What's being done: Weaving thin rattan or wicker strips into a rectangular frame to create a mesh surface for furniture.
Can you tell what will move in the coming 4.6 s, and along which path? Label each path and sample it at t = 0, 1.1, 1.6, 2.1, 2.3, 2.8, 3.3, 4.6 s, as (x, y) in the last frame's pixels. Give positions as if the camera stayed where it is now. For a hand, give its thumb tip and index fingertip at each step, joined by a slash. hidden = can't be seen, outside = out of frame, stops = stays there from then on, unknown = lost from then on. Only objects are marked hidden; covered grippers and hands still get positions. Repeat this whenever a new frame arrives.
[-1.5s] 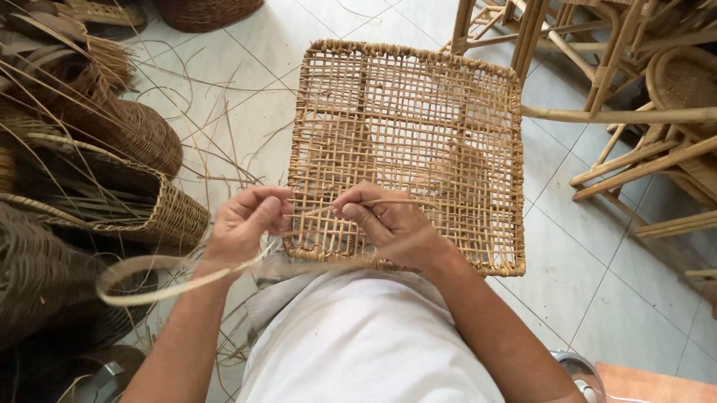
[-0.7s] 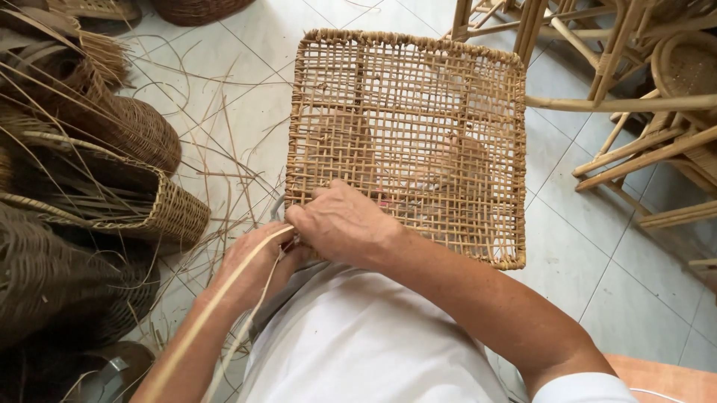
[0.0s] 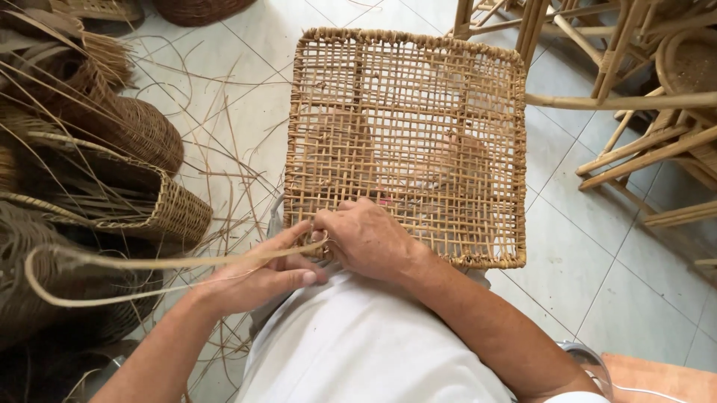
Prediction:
long thin rattan strip: (30, 266) (49, 170) (42, 200) (32, 168) (30, 186) (37, 171) (48, 163) (245, 220)
left hand: (310, 279)/(303, 223) (315, 272)/(304, 225) (298, 250)/(306, 221) (303, 268)/(299, 237) (307, 275)/(297, 224) (297, 245)/(300, 219) (297, 232)/(305, 217) (204, 245)/(189, 200)
right hand: (327, 240)/(325, 236) (326, 225)/(327, 227) (331, 223)/(328, 224) (332, 225)/(329, 225) (332, 228)/(334, 229) (336, 238)/(332, 233) (334, 231)/(331, 230) (314, 221)/(308, 210)

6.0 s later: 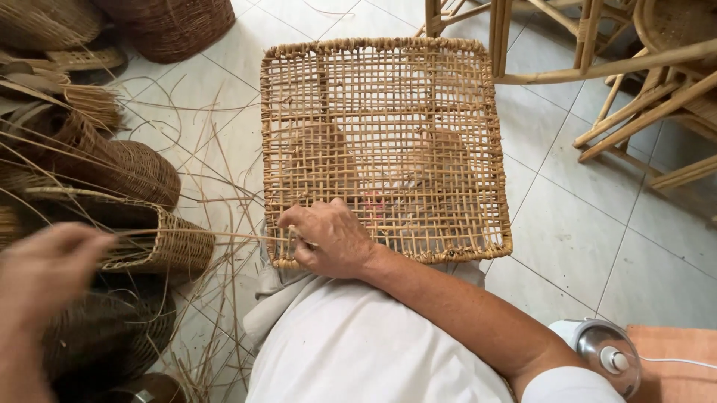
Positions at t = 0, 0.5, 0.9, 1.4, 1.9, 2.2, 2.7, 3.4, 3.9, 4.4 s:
square woven rattan panel: (383, 150) (381, 148) (373, 147) (377, 148) (389, 167) (405, 172) (401, 169) (386, 164) stops
long thin rattan strip: (210, 234) (231, 240) (237, 230) (261, 235) (274, 262) (297, 260) (211, 263) (325, 233) (360, 200) (408, 181)
left hand: (104, 241)/(98, 241) (190, 247)/(189, 217) (210, 227)/(202, 236) (263, 244)/(269, 233) (294, 271)/(290, 260) (310, 268)/(311, 256) (158, 280)/(160, 271) (280, 221)/(291, 211) (209, 224)/(214, 213) (253, 200)/(267, 186)
right hand: (304, 235)/(285, 225) (300, 234)/(284, 227) (296, 237)/(290, 238) (367, 204)/(356, 177) (489, 189)/(521, 163) (495, 199)/(526, 182) (486, 197)/(524, 170) (334, 232)/(344, 148) (370, 194)/(339, 199) (329, 218)/(312, 211)

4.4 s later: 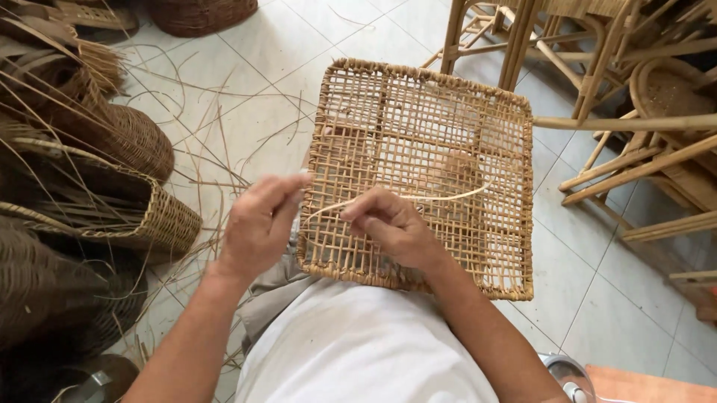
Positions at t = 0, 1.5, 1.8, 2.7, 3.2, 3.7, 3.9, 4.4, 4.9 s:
long thin rattan strip: (448, 198) (441, 333) (466, 346) (433, 378) (76, 153) (329, 366) (342, 356) (438, 361) outside
left hand: (292, 191)/(308, 180) (301, 263)/(307, 252) (297, 265)/(306, 248) (291, 255)/(301, 249) (294, 252)/(303, 240) (295, 252)/(304, 245) (295, 253)/(305, 245) (290, 253)/(305, 239) (289, 253)/(302, 240)
right hand: (360, 220)/(346, 211) (313, 225)/(320, 234) (304, 219)/(313, 233) (293, 230)/(296, 239) (329, 224)/(324, 230) (346, 236)/(331, 245) (343, 231)/(324, 237) (346, 239)/(329, 248) (310, 229)/(311, 240)

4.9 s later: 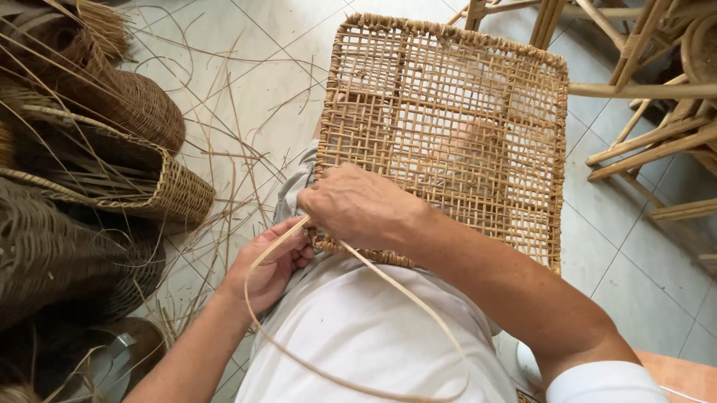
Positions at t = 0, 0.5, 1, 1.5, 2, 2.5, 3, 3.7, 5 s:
long thin rattan strip: (387, 395) (473, 239) (282, 349) (78, 243) (67, 273) (85, 334) (60, 282) (69, 262) (92, 288)
left hand: (302, 230)/(314, 217) (308, 237)/(317, 221) (313, 233)/(319, 220) (319, 230)/(314, 218) (317, 228)/(321, 218) (310, 224)/(308, 219) (311, 229)/(312, 226) (319, 231)/(325, 224) (318, 231)/(321, 220)
right hand: (323, 206)/(324, 217) (318, 202)/(319, 214) (353, 198)/(347, 211) (352, 203)/(342, 214) (349, 203)/(342, 213) (342, 208)/(338, 214) (350, 206)/(342, 215) (351, 215)/(345, 225) (329, 210)/(322, 220)

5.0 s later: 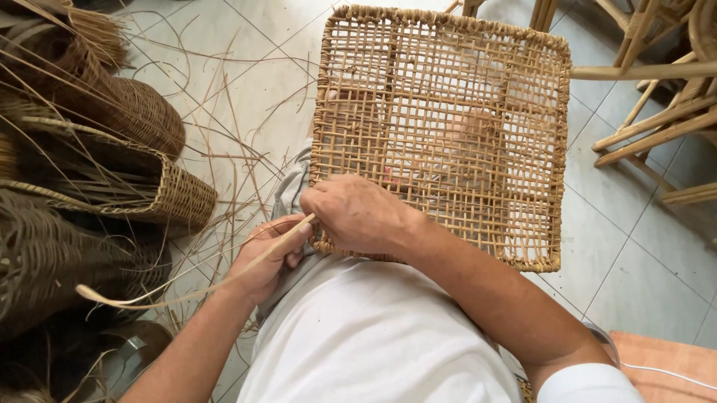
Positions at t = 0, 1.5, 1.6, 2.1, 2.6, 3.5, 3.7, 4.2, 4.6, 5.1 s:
square woven rattan panel: (440, 137) (442, 138) (444, 137) (446, 135) (446, 132) (449, 133) (452, 135) (449, 135) (449, 136) (457, 140)
long thin rattan strip: (86, 292) (59, 228) (63, 211) (80, 278) (76, 270) (142, 131) (233, 209) (310, 210) (315, 210) (303, 218)
left hand: (312, 228)/(316, 217) (312, 234)/(315, 219) (311, 233)/(315, 218) (320, 226)/(323, 215) (319, 226)/(321, 218) (270, 227)/(273, 225) (136, 221)/(138, 226) (156, 261)/(144, 210) (316, 231)/(316, 227) (303, 229)/(302, 205)
right hand: (321, 207)/(315, 217) (338, 202)/(329, 216) (338, 202)/(330, 216) (345, 202)/(332, 216) (344, 203)/(332, 215) (346, 207)/(333, 212) (335, 205)/(330, 205) (331, 207)/(315, 196) (330, 219)/(315, 198) (328, 220)/(325, 212)

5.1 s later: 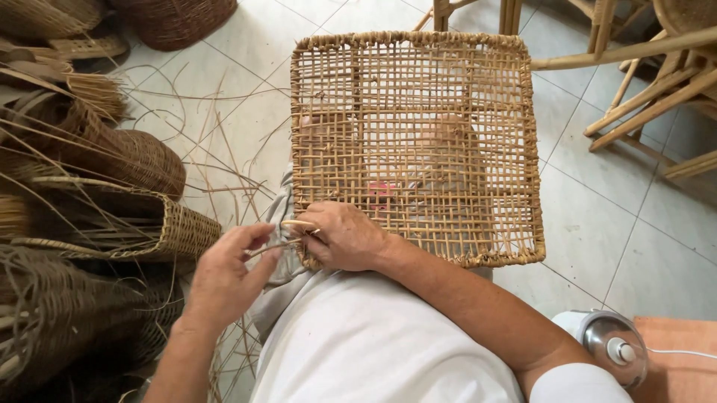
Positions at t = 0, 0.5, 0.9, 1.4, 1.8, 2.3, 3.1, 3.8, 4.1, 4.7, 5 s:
square woven rattan panel: (414, 148) (414, 144) (415, 148) (398, 152) (398, 155) (388, 155) (393, 144) (390, 148) (390, 144) (386, 152) (381, 148)
long thin rattan strip: (278, 244) (254, 247) (270, 247) (286, 247) (291, 246) (279, 249) (286, 237) hidden hidden hidden hidden
left hand: (279, 255)/(275, 232) (207, 261)/(208, 262) (49, 291)/(55, 290) (288, 253)/(284, 246) (287, 246)/(281, 261) (280, 249)/(277, 249) (280, 237)/(284, 229) (335, 244)/(337, 229) (368, 243)/(366, 234) (397, 244)/(396, 231) (398, 240)/(398, 230)
right hand: (303, 242)/(299, 235) (309, 236)/(297, 230) (316, 229)/(298, 225) (453, 205)/(460, 172) (490, 185)/(523, 160) (453, 191)/(476, 152) (327, 239)/(322, 216) (402, 243)/(398, 219) (401, 236)/(398, 221) (431, 241)/(426, 219) (432, 239)/(425, 218)

